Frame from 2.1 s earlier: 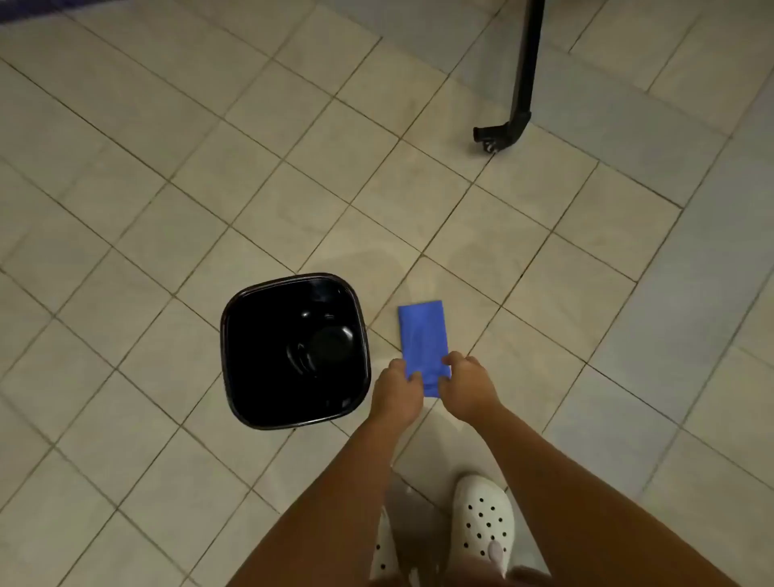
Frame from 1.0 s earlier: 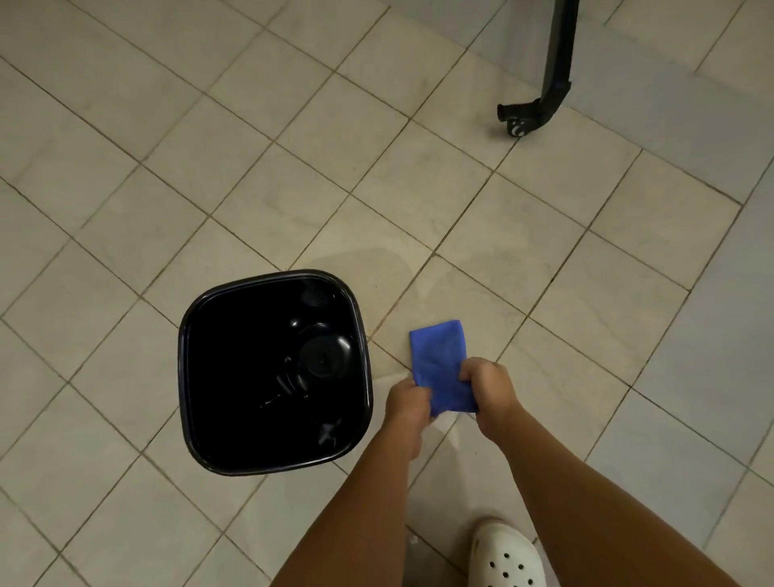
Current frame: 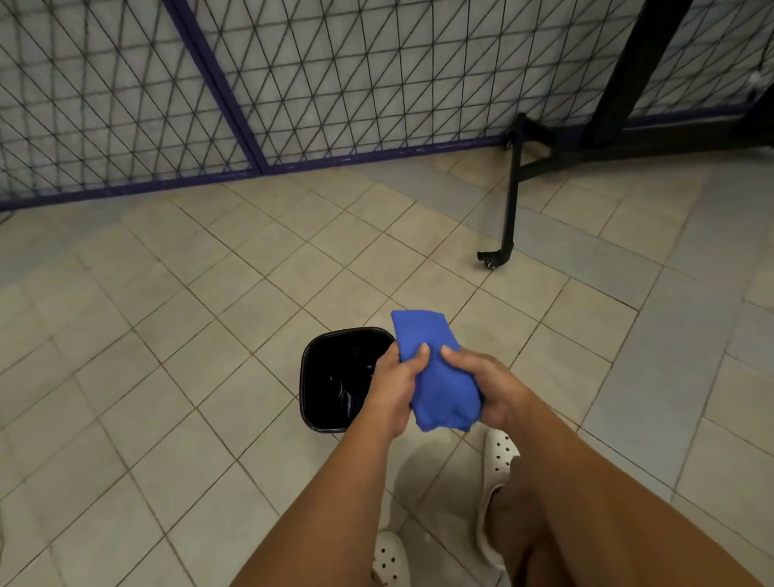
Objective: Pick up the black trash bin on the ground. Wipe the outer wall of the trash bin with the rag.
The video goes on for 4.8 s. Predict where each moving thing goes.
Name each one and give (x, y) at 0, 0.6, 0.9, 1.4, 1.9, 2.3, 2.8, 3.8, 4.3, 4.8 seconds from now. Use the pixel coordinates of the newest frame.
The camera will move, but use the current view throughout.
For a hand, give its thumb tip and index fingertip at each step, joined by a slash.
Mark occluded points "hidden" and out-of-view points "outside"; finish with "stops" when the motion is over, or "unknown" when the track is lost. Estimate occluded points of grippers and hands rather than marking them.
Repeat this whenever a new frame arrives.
blue rag: (435, 370) (443, 361) (438, 355) (450, 356) (444, 365) (453, 357) (436, 353) (430, 335) stops
black trash bin: (347, 379) (347, 379) (347, 379) (349, 378) (345, 373) (373, 364) (367, 355) (374, 347) stops
left hand: (429, 347)/(433, 345) (421, 343)/(424, 347) (407, 352)/(398, 348) (405, 365)/(392, 368) (352, 362)/(349, 361) (338, 346)/(347, 342) (316, 314)/(330, 327) (318, 303)/(335, 314) (324, 301)/(344, 310) (327, 300)/(346, 313)
right hand: (438, 350)/(427, 360) (447, 341)/(447, 330) (446, 344)/(446, 328) (458, 340)/(452, 327) (451, 352)/(447, 334) (461, 351)/(457, 329) (436, 356)/(434, 333) (440, 358)/(433, 317) (434, 340)/(430, 309) (435, 334)/(433, 309)

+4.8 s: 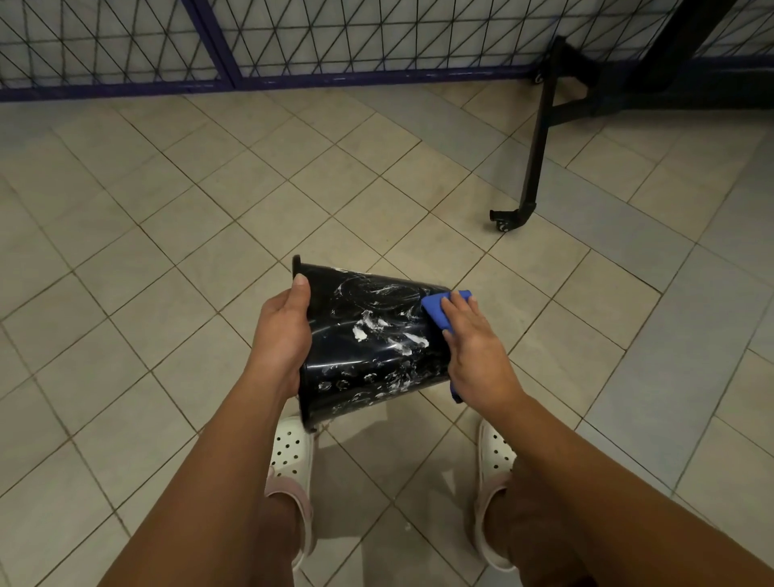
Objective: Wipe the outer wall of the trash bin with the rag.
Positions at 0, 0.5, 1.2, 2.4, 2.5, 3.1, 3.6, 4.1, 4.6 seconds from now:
left hand: (302, 273)/(328, 292) (298, 264)/(324, 283) (304, 264)/(332, 283) (305, 270)/(335, 291) (304, 268)/(333, 291) (317, 270)/(345, 291) (319, 271)/(343, 290) (327, 273)/(352, 292) (326, 280)/(352, 301)
right hand: (445, 325)/(445, 291) (453, 337)/(448, 297) (446, 338)/(433, 304) (461, 325)/(450, 308) (455, 336)/(440, 314) (450, 323)/(435, 306) (457, 320)/(439, 299) (453, 318)/(439, 297) (449, 322)/(436, 306)

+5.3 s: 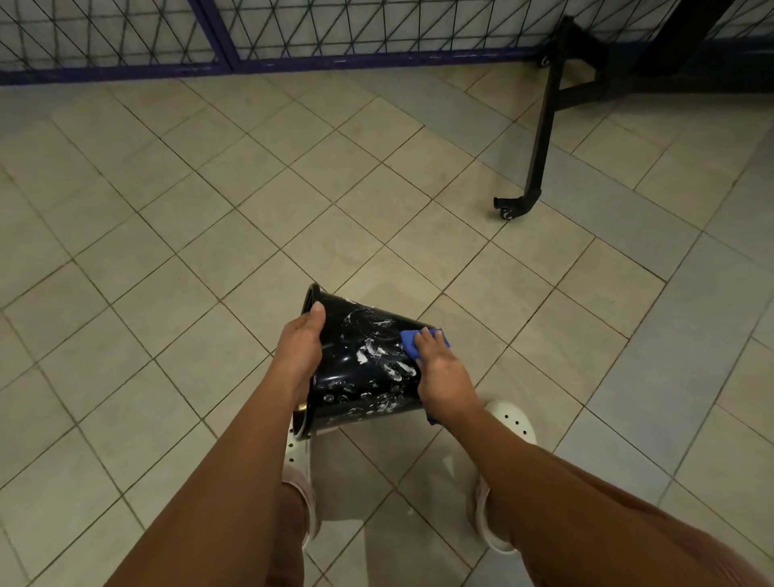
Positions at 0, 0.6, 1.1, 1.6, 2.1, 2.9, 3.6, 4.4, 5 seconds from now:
blue rag: (418, 347) (424, 369) (419, 380) (412, 382) (415, 373) (405, 368) (389, 371) (386, 371) (394, 367)
left hand: (320, 303)/(340, 316) (319, 325)/(336, 333) (326, 338)/(340, 345) (320, 335)/(332, 345) (330, 340)/(340, 347) (316, 331)/(324, 334) (318, 330)/(325, 332) (319, 335)/(328, 338) (326, 332)/(332, 335)
right hand: (426, 364)/(415, 348) (419, 402)/(421, 351) (421, 408)/(417, 364) (414, 411)/(411, 367) (416, 390)/(413, 359) (405, 397)/(409, 348) (393, 399)/(393, 352) (393, 393)/(388, 352) (397, 393)/(397, 343)

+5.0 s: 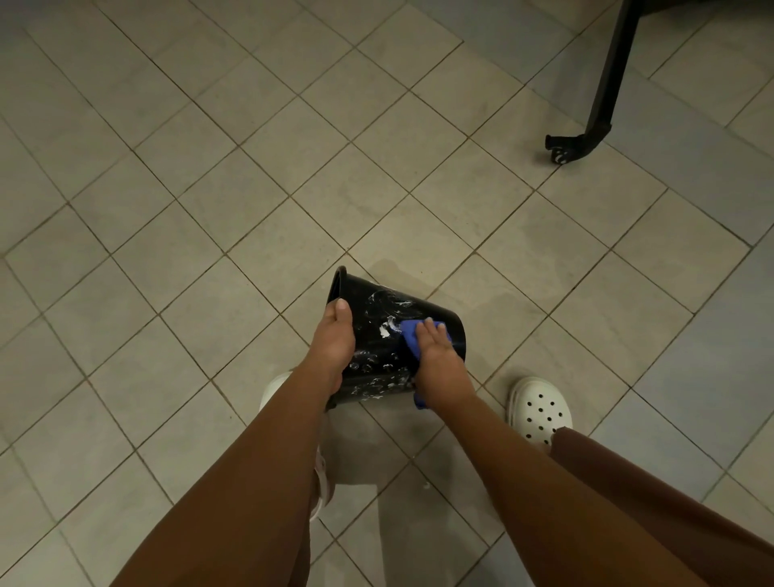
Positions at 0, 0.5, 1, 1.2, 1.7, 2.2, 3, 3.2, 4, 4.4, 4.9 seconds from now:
blue rag: (417, 340) (424, 339) (428, 336) (418, 335) (419, 333) (418, 334) (424, 351) (437, 342) (429, 344) (432, 344) (435, 337)
right hand: (420, 370)/(422, 313) (430, 343)/(428, 330) (427, 376)/(424, 330) (421, 372)/(411, 325) (421, 364)/(416, 317) (418, 365)/(416, 317) (425, 388)/(418, 338) (434, 379)/(434, 328) (429, 380)/(426, 331) (428, 381)/(426, 331) (426, 374)/(430, 322)

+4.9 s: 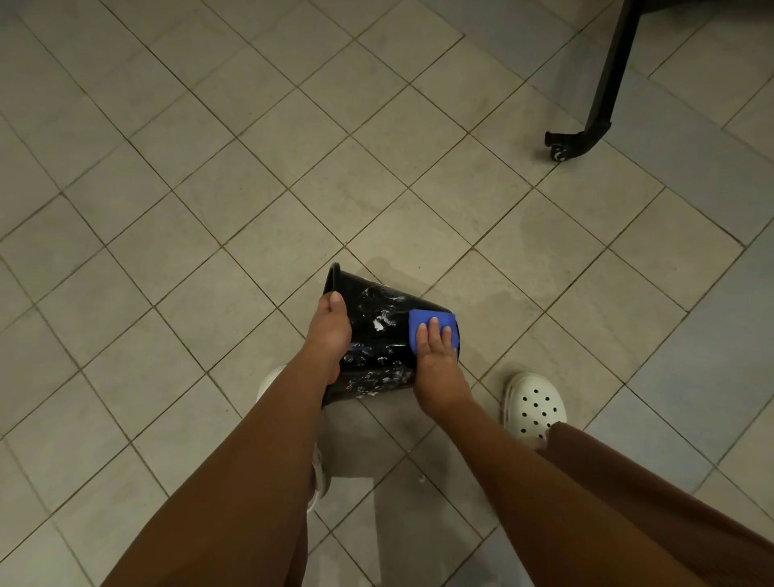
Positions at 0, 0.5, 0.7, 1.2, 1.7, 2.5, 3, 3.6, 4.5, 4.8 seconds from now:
blue rag: (433, 332) (430, 333) (425, 343) (421, 342) (410, 342) (408, 335) (394, 334) (393, 330) (384, 337) (388, 332)
left hand: (330, 293)/(337, 296) (328, 291)/(336, 295) (331, 294)/(341, 299) (329, 294)/(341, 301) (337, 294)/(350, 312) (341, 290)/(352, 312) (339, 289)/(352, 312) (340, 291)/(357, 310) stops
right hand: (424, 368)/(428, 317) (419, 367)/(424, 318) (415, 372)/(415, 329) (414, 372)/(408, 326) (409, 378)/(400, 329) (406, 368)/(402, 317) (396, 367)/(384, 316) (396, 368)/(379, 314) (396, 374)/(360, 329) (389, 367)/(373, 313)

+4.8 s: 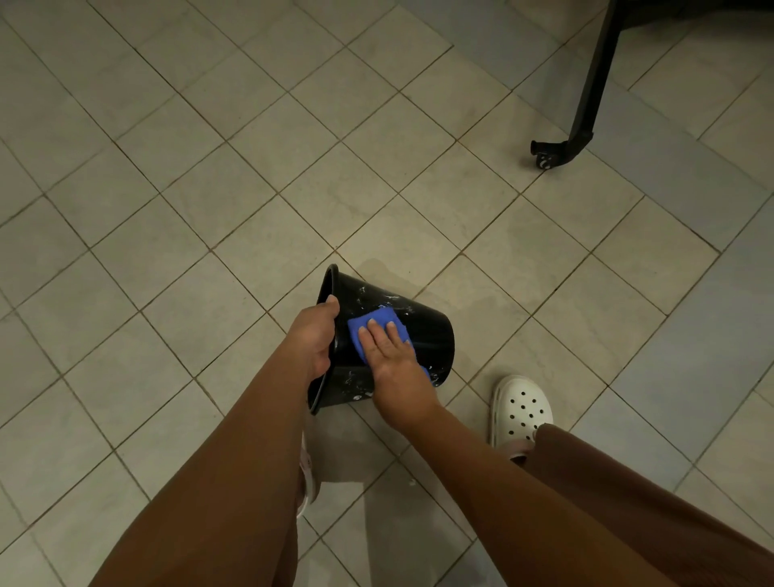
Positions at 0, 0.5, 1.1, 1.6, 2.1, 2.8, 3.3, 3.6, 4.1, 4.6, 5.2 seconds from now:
blue rag: (379, 335) (375, 331) (383, 334) (390, 326) (387, 329) (378, 332) (379, 339) (383, 339) (379, 335) (389, 327) (415, 329)
black trash bin: (381, 339) (384, 336) (386, 326) (385, 326) (383, 332) (380, 328) stops
left hand: (335, 296)/(352, 314) (341, 297)/(358, 314) (339, 303)/(358, 308) (338, 310)/(356, 313) (331, 304)/(347, 309) (327, 302)/(340, 301) stops
right hand: (379, 370)/(364, 317) (374, 367)/(363, 312) (376, 369)/(369, 313) (385, 365)/(379, 306) (384, 368)/(375, 309) (378, 369)/(366, 316) (377, 371)/(366, 320) (379, 369)/(369, 318) (373, 367)/(365, 316) (390, 363)/(379, 307) (406, 367)/(405, 308)

